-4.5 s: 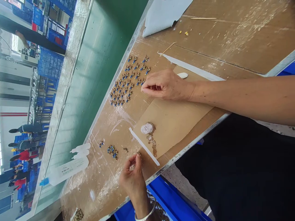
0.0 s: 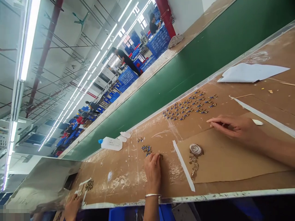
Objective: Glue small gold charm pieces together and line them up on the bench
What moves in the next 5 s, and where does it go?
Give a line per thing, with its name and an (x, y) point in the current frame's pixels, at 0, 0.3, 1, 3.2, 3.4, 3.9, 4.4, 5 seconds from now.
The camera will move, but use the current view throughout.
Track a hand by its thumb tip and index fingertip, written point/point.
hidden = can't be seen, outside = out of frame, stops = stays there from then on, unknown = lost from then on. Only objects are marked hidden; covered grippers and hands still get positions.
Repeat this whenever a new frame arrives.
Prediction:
small gold and blue charm: hidden hidden hidden hidden (157, 148) (190, 147) (193, 140) (199, 139)
left hand: (158, 156)/(161, 156) (158, 156)/(162, 155) (173, 167)/(175, 172) unknown
right hand: (213, 124)/(209, 124) (213, 124)/(209, 124) (214, 123)/(209, 124) (213, 122)/(208, 123) (214, 121)/(207, 123) (217, 120)/(212, 123) stops

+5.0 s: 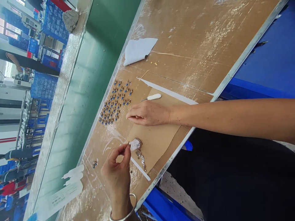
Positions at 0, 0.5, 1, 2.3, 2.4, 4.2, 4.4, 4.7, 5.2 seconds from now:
small gold and blue charm: (129, 144) (125, 149) (127, 182) hidden hidden hidden (123, 180) (118, 196) outside
left hand: (128, 147)/(127, 147) (124, 153)/(121, 154) (127, 184)/(124, 185) unknown
right hand: (131, 118)/(132, 122) (131, 118)/(133, 122) (130, 123)/(131, 126) (131, 122)/(132, 127) (131, 121)/(133, 127) (131, 121)/(133, 126) (130, 122)/(130, 127) (128, 124)/(124, 128) (137, 220)/(141, 214)

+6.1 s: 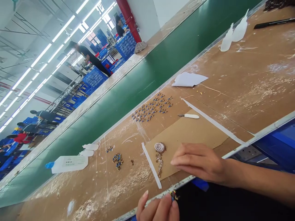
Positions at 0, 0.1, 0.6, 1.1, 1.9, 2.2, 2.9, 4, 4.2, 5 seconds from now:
small gold and blue charm: (149, 163) (147, 161) (141, 152) (154, 115) hidden hidden hidden hidden hidden hidden
right hand: (180, 168)/(173, 167) (179, 160)/(172, 160) (172, 118)/(168, 119) (171, 109)/(167, 112) (171, 114)/(169, 115) (170, 115)/(169, 116) (172, 113)/(170, 115) (172, 114)/(170, 116) stops

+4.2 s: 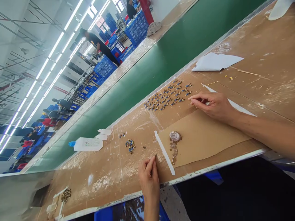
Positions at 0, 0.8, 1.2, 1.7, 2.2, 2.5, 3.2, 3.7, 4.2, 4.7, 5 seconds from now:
small gold and blue charm: hidden hidden hidden hidden hidden hidden hidden hidden (132, 152) (135, 155) (150, 152)
left hand: (155, 163)/(156, 158) (156, 164)/(159, 155) (155, 163)/(158, 153) (156, 162)/(160, 156) (156, 164)/(158, 156) (153, 162)/(154, 156) (60, 202)/(67, 201) (64, 203)/(65, 202) (64, 203)/(69, 203) (133, 156)/(132, 153) (149, 154)/(147, 152)

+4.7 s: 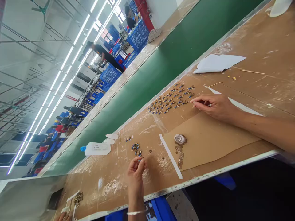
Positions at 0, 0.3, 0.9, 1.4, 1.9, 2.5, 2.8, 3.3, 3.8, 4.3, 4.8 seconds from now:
small gold and blue charm: (142, 158) (156, 155) (167, 144) (167, 141) (176, 134) (180, 130) (179, 130) (159, 157) (162, 157) (164, 155) (164, 155)
left hand: (140, 159)/(139, 156) (155, 158)/(153, 155) (166, 145)/(163, 146) (166, 142)/(164, 143) (177, 136)/(173, 137) (180, 131)/(177, 133) (178, 131)/(175, 134) (158, 157)/(155, 160) (161, 157)/(159, 159) (162, 156)/(161, 159) unknown
right hand: (194, 104)/(191, 105) (194, 102)/(191, 104) (196, 100)/(193, 104) (197, 98)/(193, 104) (197, 98)/(192, 103) (196, 99)/(191, 102) (196, 98)/(191, 102) (196, 101)/(193, 105) stops

